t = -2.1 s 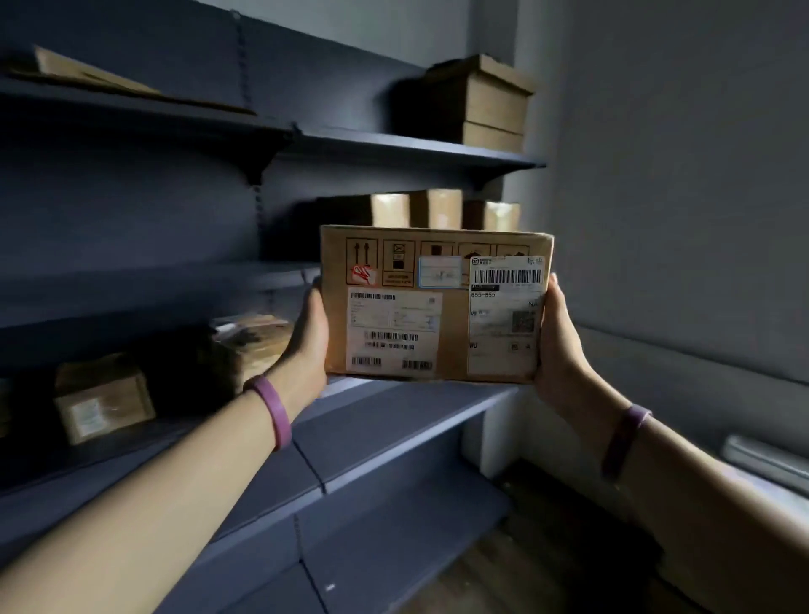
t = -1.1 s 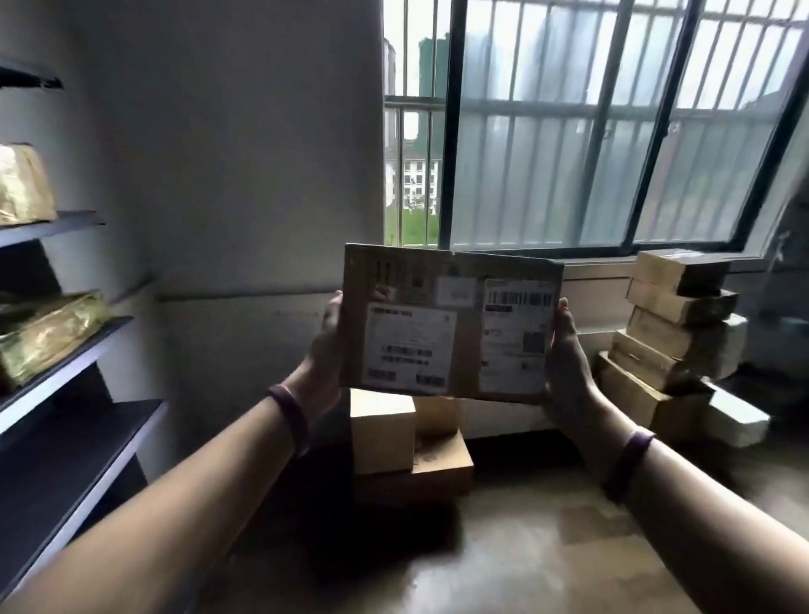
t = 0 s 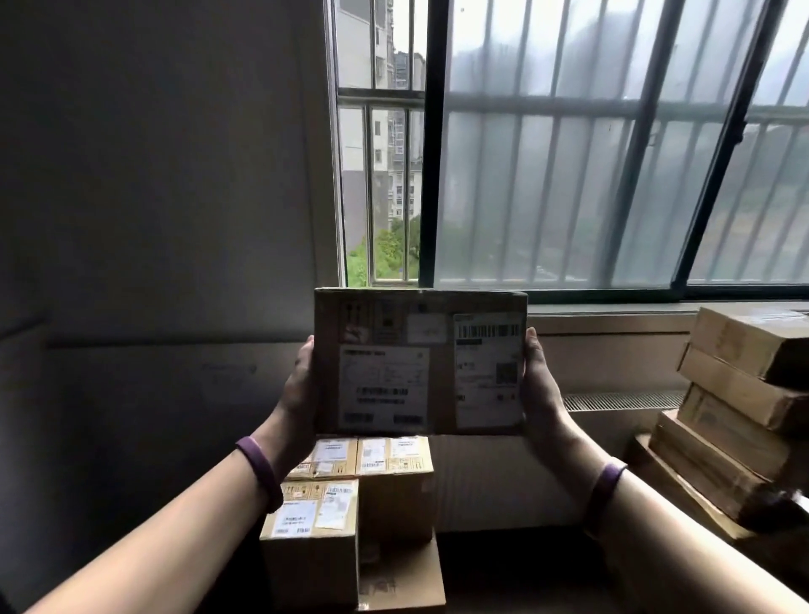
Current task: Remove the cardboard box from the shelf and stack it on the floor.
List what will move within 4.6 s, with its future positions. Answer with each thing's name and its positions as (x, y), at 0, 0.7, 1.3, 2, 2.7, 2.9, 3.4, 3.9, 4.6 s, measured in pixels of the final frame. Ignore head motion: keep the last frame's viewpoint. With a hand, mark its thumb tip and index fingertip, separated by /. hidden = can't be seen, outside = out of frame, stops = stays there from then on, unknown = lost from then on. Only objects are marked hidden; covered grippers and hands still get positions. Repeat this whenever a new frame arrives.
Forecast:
wide cardboard box with two white labels and red sticker: (420, 362) (388, 300) (406, 346) (411, 400) (411, 434) (408, 457) (404, 496) (400, 502) (400, 502)
left hand: (326, 330)/(356, 339) (334, 299)/(360, 311) (359, 349)/(372, 367) (378, 396)/(378, 415) (377, 438)/(377, 452) (375, 454)/(374, 464) (371, 494)/(357, 488) (372, 513)/(353, 487) (373, 519)/(353, 491)
right hand: (527, 331)/(477, 339) (460, 292)/(430, 301) (443, 341)/(435, 359) (439, 394)/(433, 409) (438, 425)/(433, 436) (435, 454)/(431, 462) (429, 490)/(428, 493) (428, 497)/(428, 498) (424, 498)/(426, 500)

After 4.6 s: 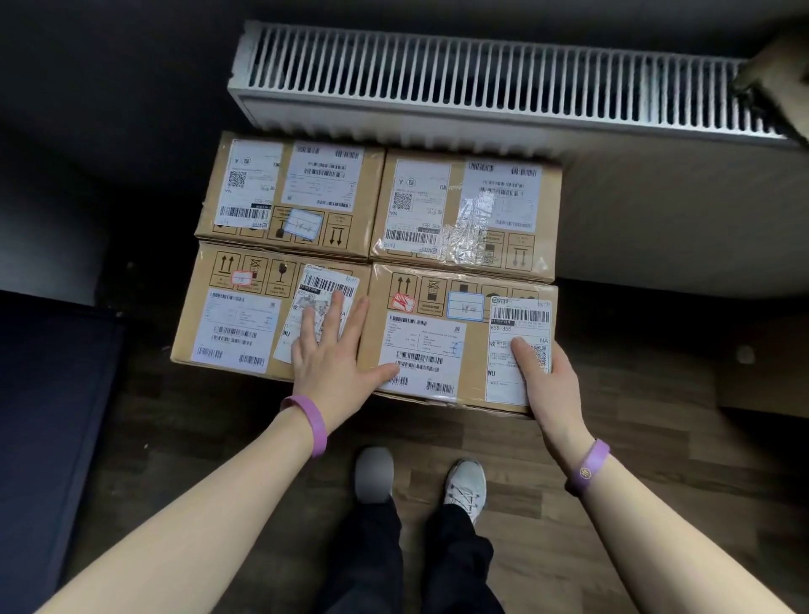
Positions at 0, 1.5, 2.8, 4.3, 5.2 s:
wide cardboard box with two white labels and red sticker: (458, 338) (449, 354) stops

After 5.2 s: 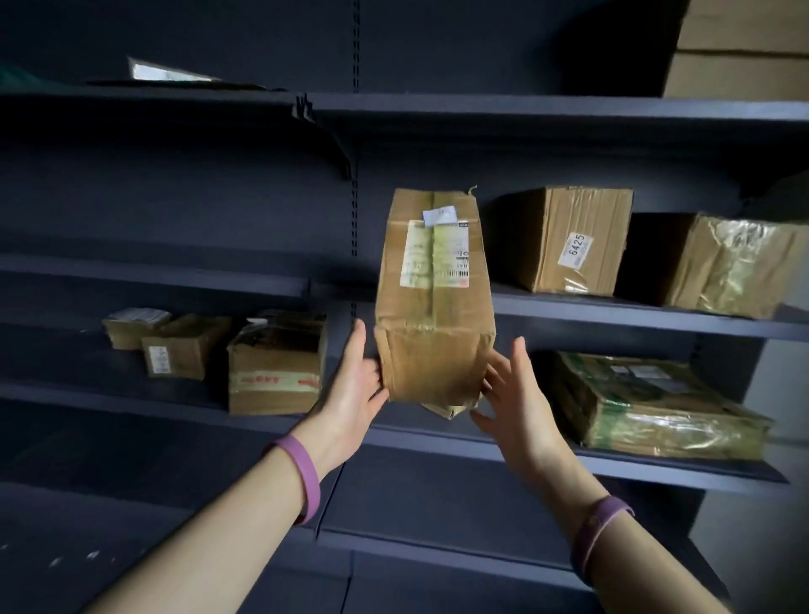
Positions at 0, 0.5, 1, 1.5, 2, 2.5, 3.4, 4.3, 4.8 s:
narrow cardboard box with yellow tape and blue sticker: (435, 297) (439, 420) (586, 513) outside outside hidden hidden hidden hidden
left hand: (365, 320)/(406, 345) (386, 442)/(419, 440) (514, 535)/(540, 534) outside outside unknown
right hand: (508, 341)/(461, 343) (480, 461)/(453, 448) (636, 602)/(605, 568) outside unknown

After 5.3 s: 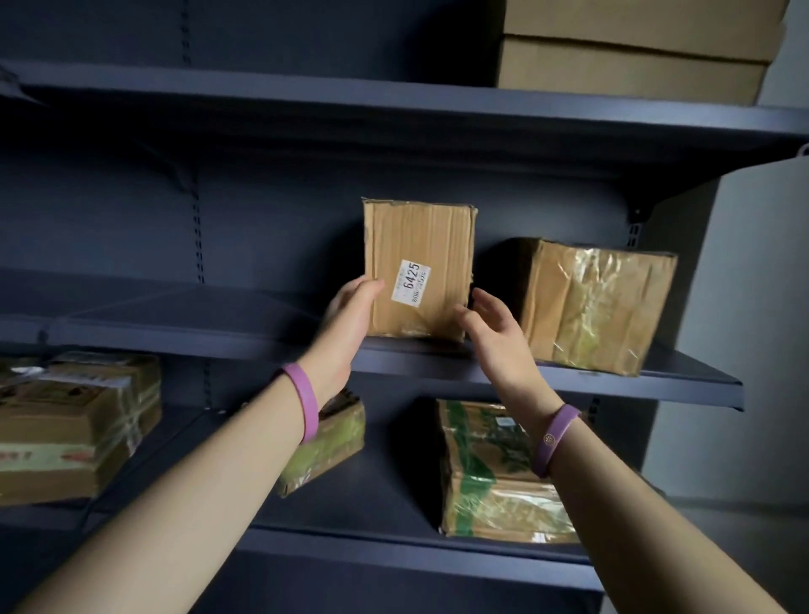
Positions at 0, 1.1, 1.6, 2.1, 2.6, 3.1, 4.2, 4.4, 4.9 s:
cardboard box with 6425 sticker and white label: (418, 270) (413, 335) (393, 478) outside outside hidden hidden hidden hidden
left hand: (380, 279)/(380, 271) (326, 326)/(370, 335) (256, 495)/(335, 483) outside outside unknown
right hand: (456, 309)/(469, 289) (481, 379)/(477, 364) (568, 544)/(443, 519) outside outside unknown

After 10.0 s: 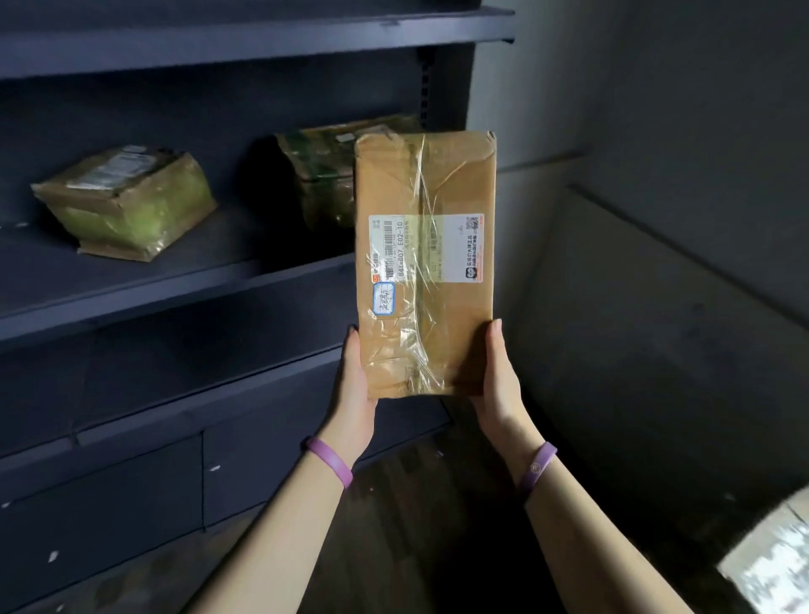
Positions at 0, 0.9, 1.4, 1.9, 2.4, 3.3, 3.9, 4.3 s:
cardboard box with wide shiny tape and crosswise label: (425, 265) outside hidden outside outside outside outside hidden
left hand: (356, 326)/(391, 325) outside outside outside outside outside outside (437, 479)/(401, 427)
right hand: (488, 318)/(460, 320) outside unknown

